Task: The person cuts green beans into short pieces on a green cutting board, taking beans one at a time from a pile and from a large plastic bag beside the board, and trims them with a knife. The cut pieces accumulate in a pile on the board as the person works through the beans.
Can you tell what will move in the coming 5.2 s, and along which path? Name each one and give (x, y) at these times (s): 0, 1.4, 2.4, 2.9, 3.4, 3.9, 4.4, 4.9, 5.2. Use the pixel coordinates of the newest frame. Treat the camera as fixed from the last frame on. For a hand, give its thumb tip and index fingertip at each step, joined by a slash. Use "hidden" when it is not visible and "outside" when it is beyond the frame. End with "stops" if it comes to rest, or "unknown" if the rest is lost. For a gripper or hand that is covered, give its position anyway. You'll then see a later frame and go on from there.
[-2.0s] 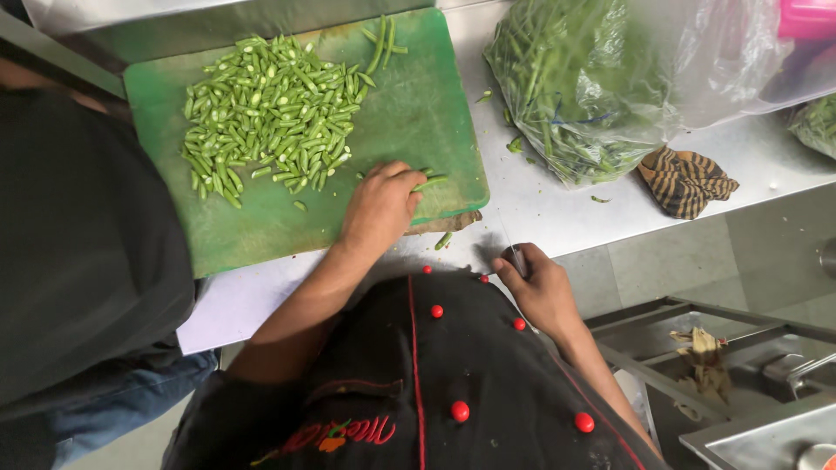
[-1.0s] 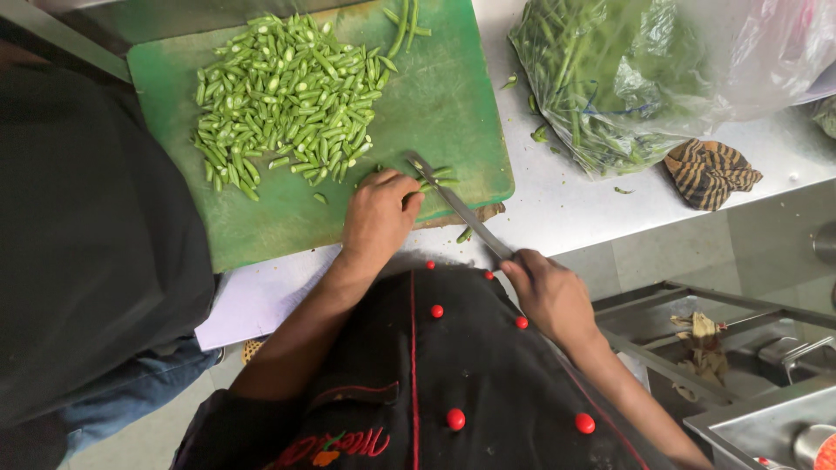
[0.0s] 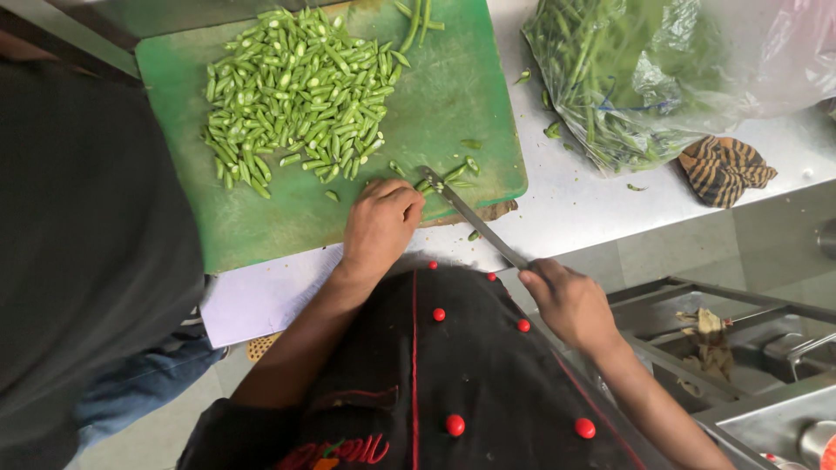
long kitchen knife with dark handle: (494, 238) (455, 227) (537, 199) (531, 213) (571, 213) (583, 200) (522, 198) (519, 196) (557, 204)
small bunch of green beans: (423, 189) (391, 202) hidden hidden hidden hidden hidden hidden hidden
left hand: (420, 200)/(417, 199) (394, 211)/(391, 207) (414, 185)/(407, 184) (404, 186)/(394, 180) (388, 177)/(378, 166) (467, 141)/(472, 124) (449, 127)/(445, 123) (449, 129)/(446, 126) (451, 126)/(439, 123)
right hand: (520, 272)/(531, 269) (497, 251)/(507, 261) (570, 241)/(536, 254) (560, 246)/(527, 257) (594, 249)/(559, 255) (602, 231)/(571, 242) (538, 208)/(530, 233) (542, 215)/(533, 243) (581, 224)/(553, 249)

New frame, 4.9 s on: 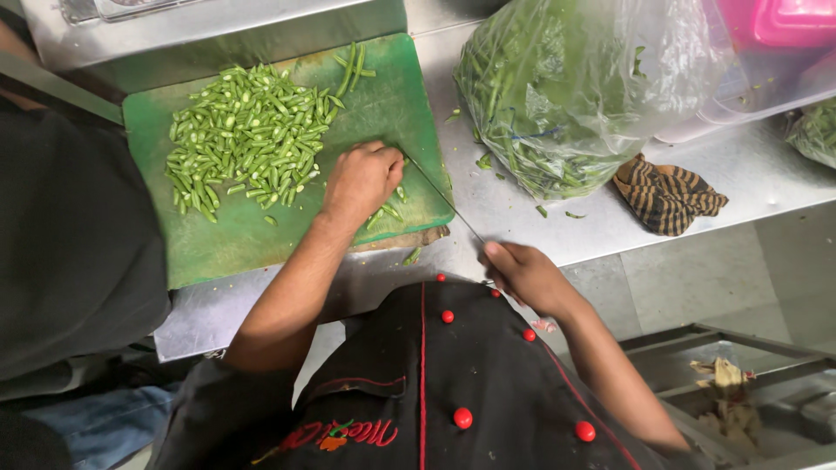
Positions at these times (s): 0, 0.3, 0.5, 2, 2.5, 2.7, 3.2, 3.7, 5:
long kitchen knife with dark handle: (469, 226) (510, 234) (519, 233) (521, 207) (521, 221) (484, 251) (470, 258) (457, 244) (437, 247)
small bunch of green beans: (353, 68) (353, 68) (353, 68) (356, 63) (392, 163) (387, 189) (389, 195) (388, 198) (366, 211)
left hand: (399, 165)/(397, 162) (401, 162)/(390, 159) (345, 154)/(335, 137) (370, 93)/(353, 91) (382, 165)/(381, 164) (390, 210)/(382, 201) (387, 211)/(383, 195) (385, 204)/(386, 206) (376, 223)/(369, 218)
right hand: (489, 245)/(488, 273) (533, 254)/(510, 280) (546, 237)/(514, 266) (536, 229)/(515, 245) (529, 250)/(509, 260) (499, 281)/(483, 293) (483, 284)/(483, 291) (475, 272)/(490, 270) (470, 271)/(477, 277)

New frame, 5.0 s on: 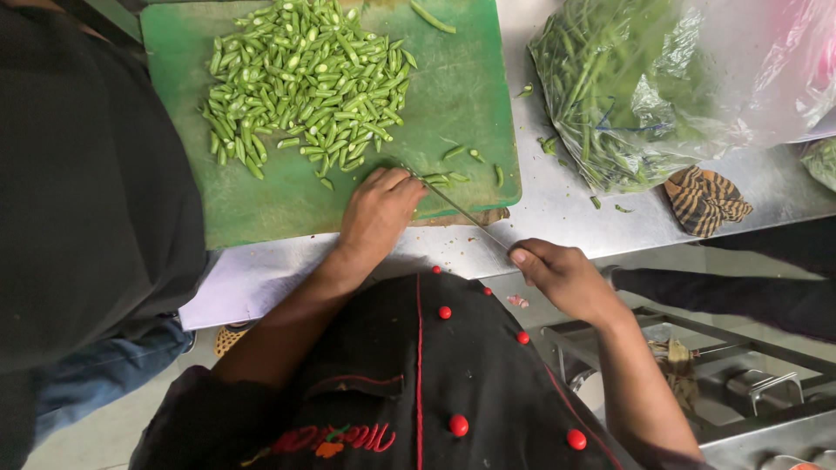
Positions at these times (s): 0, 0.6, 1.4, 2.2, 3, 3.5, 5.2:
long kitchen knife with dark handle: (481, 226) (523, 251) (534, 131) (524, 168) (509, 212) (500, 216) (546, 152)
single green bean: (432, 18) (432, 18) hidden hidden (433, 175) (437, 176) hidden
left hand: (423, 196)/(418, 189) (381, 185)/(387, 172) (444, 17)/(442, 16) (430, 161)/(429, 147) (431, 183)/(430, 177) (430, 186)/(429, 181) (282, 128)/(252, 115)
right hand: (517, 254)/(516, 259) (560, 273)/(533, 289) (552, 175)/(521, 182) (534, 176)/(519, 182) (542, 243)/(541, 235) (540, 241)/(536, 242) (535, 208)/(558, 185)

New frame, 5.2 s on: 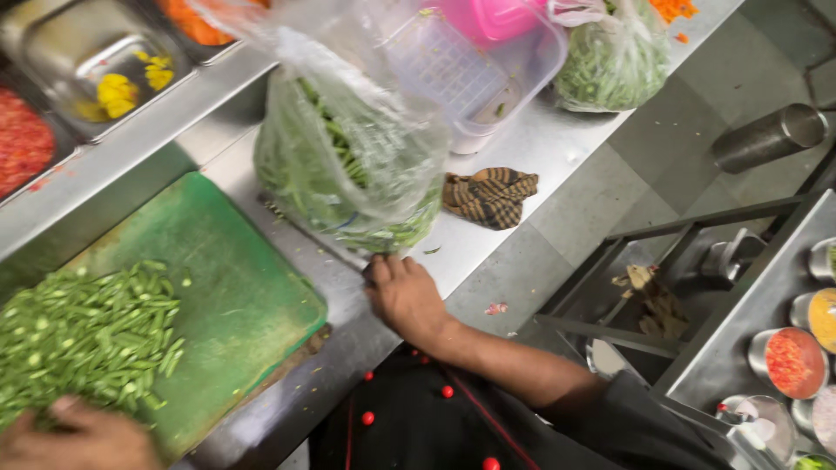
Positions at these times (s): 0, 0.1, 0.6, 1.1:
long kitchen knife with dark handle: (337, 249) (336, 252) (349, 248) (328, 273)
left hand: (66, 410)/(38, 412) (70, 404)/(42, 406) (99, 384)/(74, 383) (177, 354)/(166, 343)
right hand: (371, 292)/(375, 262) (371, 293)/(378, 261) (398, 279)/(401, 244) (448, 159)/(458, 124)

